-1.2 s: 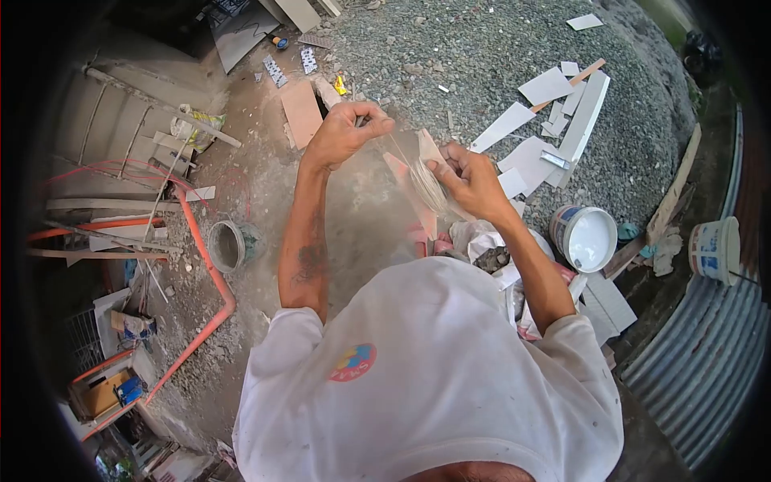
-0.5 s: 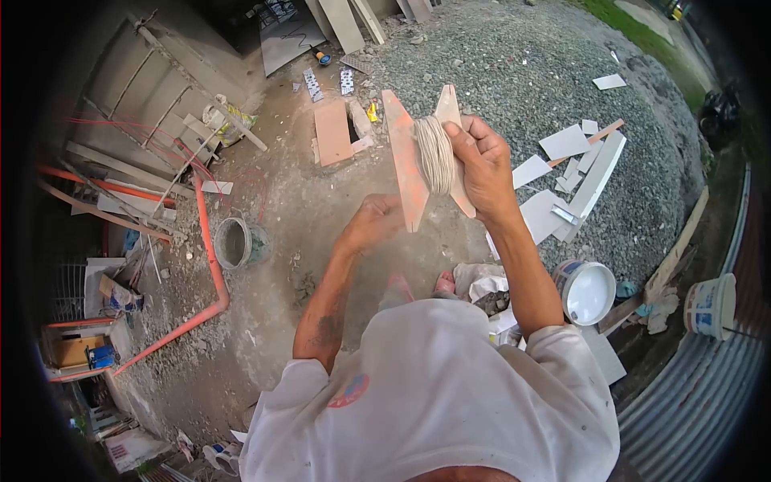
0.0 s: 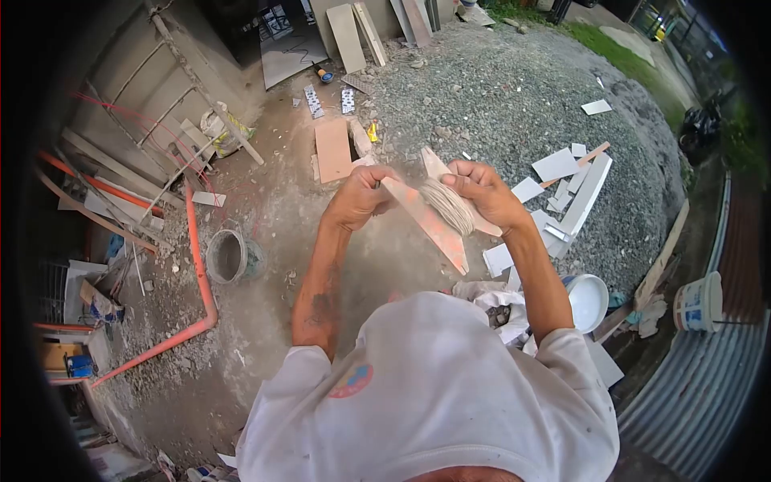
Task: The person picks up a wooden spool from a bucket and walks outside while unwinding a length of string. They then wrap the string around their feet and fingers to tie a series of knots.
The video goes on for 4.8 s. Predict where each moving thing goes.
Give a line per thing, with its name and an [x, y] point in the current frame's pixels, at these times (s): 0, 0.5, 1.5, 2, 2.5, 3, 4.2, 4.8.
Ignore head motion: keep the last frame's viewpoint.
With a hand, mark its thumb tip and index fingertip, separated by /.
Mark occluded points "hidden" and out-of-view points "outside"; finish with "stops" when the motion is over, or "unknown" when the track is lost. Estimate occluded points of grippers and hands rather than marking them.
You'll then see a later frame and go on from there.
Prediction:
wooden spool wound with string: [445, 208] [393, 130] [312, 129] [279, 144] [282, 146] [274, 260] [271, 199] [258, 112]
left hand: [403, 184]/[404, 193] [339, 196]/[349, 196] [274, 239]/[283, 238] [262, 265]/[270, 262] [287, 269]/[297, 273] [226, 197]/[232, 200] [240, 199]/[242, 205] [251, 128]/[252, 127]
right hand: [445, 174]/[441, 181] [402, 115]/[375, 107] [321, 115]/[294, 109] [288, 129]/[260, 127] [289, 121]/[280, 125] [268, 223]/[275, 221] [263, 176]/[266, 182] [257, 105]/[263, 105]

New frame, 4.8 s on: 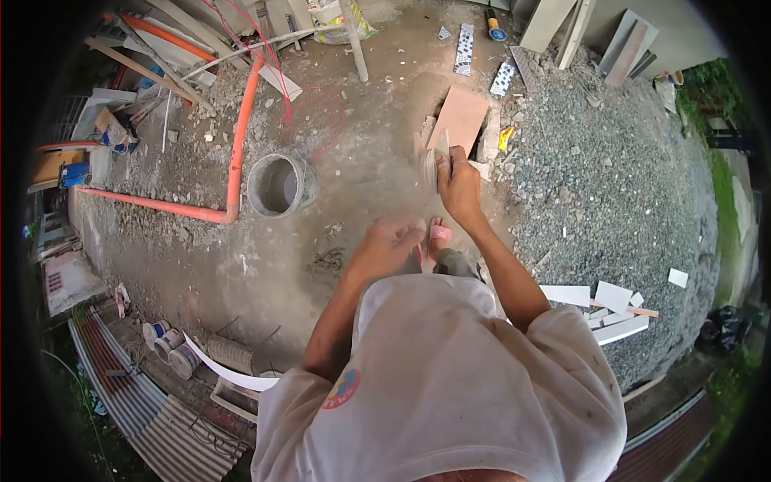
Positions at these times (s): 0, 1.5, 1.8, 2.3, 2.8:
wooden spool wound with string: [435, 167] [312, 44] [296, 43] [287, 30] [301, 21]
left hand: [418, 233]/[419, 230] [286, 18]/[296, 14] [276, 26]/[282, 24] [277, 19]/[276, 13] outside
right hand: [441, 155]/[449, 157] [309, 31]/[302, 50] [298, 31]/[287, 42] [291, 19]/[284, 33] [307, 6]/[301, 27]

